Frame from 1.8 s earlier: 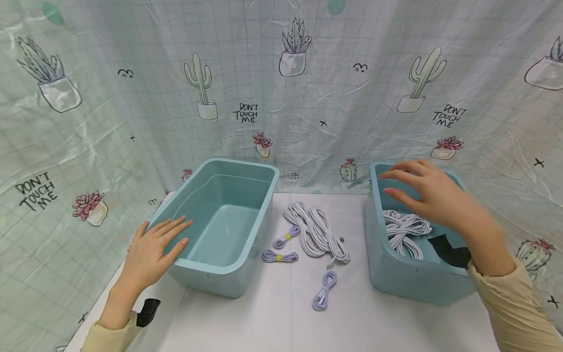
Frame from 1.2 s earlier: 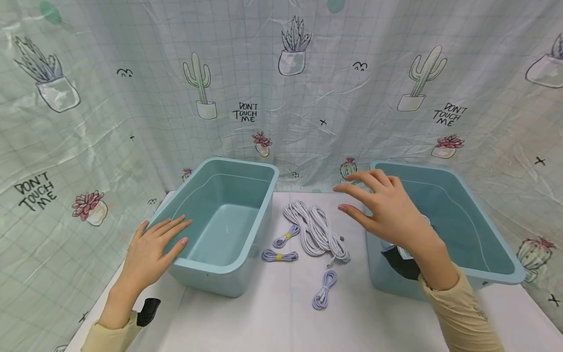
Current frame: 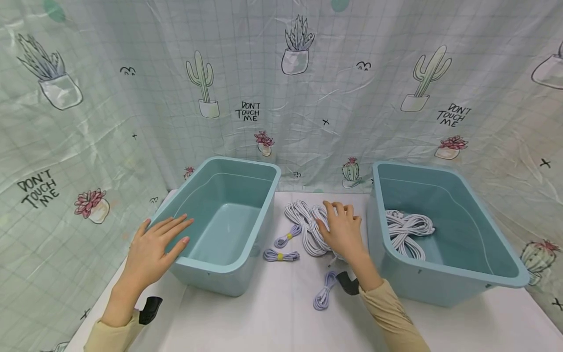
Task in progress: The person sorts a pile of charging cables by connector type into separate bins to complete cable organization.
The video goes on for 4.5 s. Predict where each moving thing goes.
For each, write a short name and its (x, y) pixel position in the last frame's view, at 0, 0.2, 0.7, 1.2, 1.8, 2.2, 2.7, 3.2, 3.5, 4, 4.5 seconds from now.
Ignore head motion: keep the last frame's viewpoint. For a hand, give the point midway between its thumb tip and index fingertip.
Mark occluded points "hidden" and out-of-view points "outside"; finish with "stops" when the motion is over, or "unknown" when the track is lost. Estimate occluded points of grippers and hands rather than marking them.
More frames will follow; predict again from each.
coiled white cable: (325, 230) (325, 230) (325, 230) (328, 234) (329, 234) (330, 233) (330, 229) (329, 222) (328, 217) (325, 212) (327, 203)
right hand: (319, 212) (323, 217) (321, 226) (321, 228) (322, 232) (323, 231) (324, 226) (322, 221) (320, 219) (318, 214) (322, 208)

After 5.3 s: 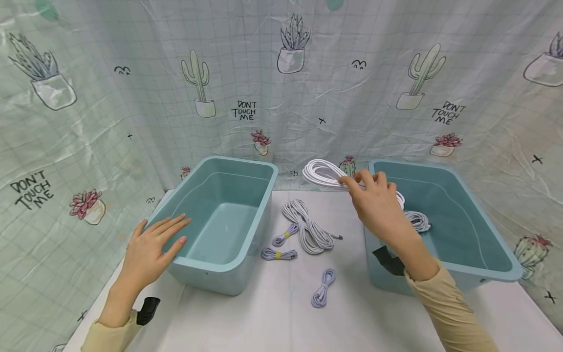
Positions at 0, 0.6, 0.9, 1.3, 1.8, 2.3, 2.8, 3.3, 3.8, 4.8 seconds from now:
coiled white cable: (354, 184) (405, 182) (430, 181) (451, 185) (450, 180) (425, 195) (412, 229) stops
right hand: (344, 189) (393, 189) (416, 187) (435, 190) (438, 185) (434, 180) (431, 180) (434, 182) (425, 191) (370, 213)

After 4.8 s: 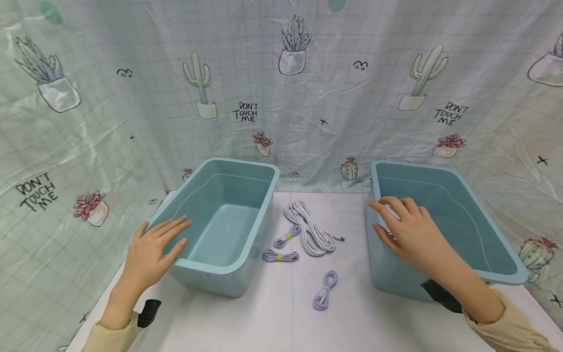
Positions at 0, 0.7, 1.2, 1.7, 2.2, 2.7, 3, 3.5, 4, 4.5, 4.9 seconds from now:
coiled white cable: (311, 227) (311, 227) (311, 227) (311, 227) (311, 227) (311, 227) (311, 227) (311, 225) (313, 224) (315, 220) (321, 214)
right hand: (371, 215) (323, 234) (314, 229) (315, 229) (310, 228) (309, 228) (309, 228) (308, 227) (310, 225) (311, 219) (316, 214)

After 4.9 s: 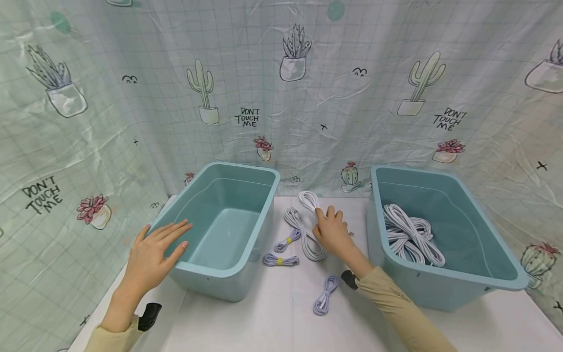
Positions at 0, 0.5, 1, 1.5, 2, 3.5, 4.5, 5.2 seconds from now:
coiled white cable: (320, 216) (325, 204) (326, 197) (343, 189) (383, 189) (450, 182) (405, 233) (405, 233)
right hand: (316, 218) (321, 208) (323, 202) (339, 197) (379, 194) (445, 187) (436, 188) (426, 193)

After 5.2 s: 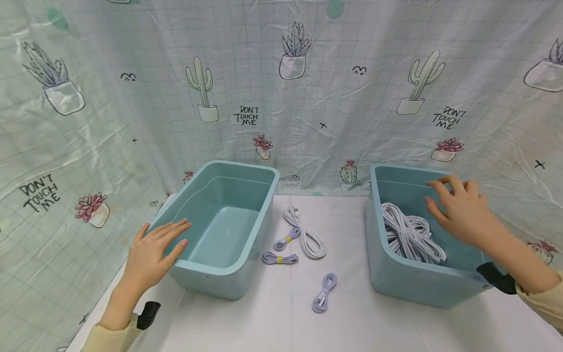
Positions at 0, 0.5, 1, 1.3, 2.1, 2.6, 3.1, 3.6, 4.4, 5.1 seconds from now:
right hand: (425, 192) (411, 195) (378, 199) (352, 205) (315, 222) (309, 228) (304, 233) (300, 240) (298, 239) (306, 241)

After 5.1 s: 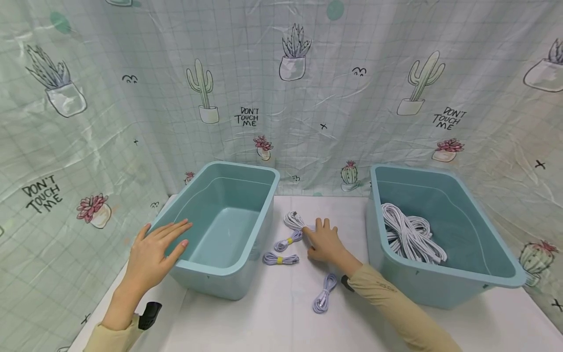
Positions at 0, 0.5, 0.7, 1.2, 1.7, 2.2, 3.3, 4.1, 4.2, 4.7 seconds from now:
coiled white cable: (309, 234) (314, 231) (316, 230) (316, 219) (320, 201) (336, 183) (427, 170) (449, 181) (450, 182) (448, 186)
right hand: (306, 241) (311, 236) (313, 235) (312, 227) (317, 212) (332, 194) (426, 184) (444, 193) stops

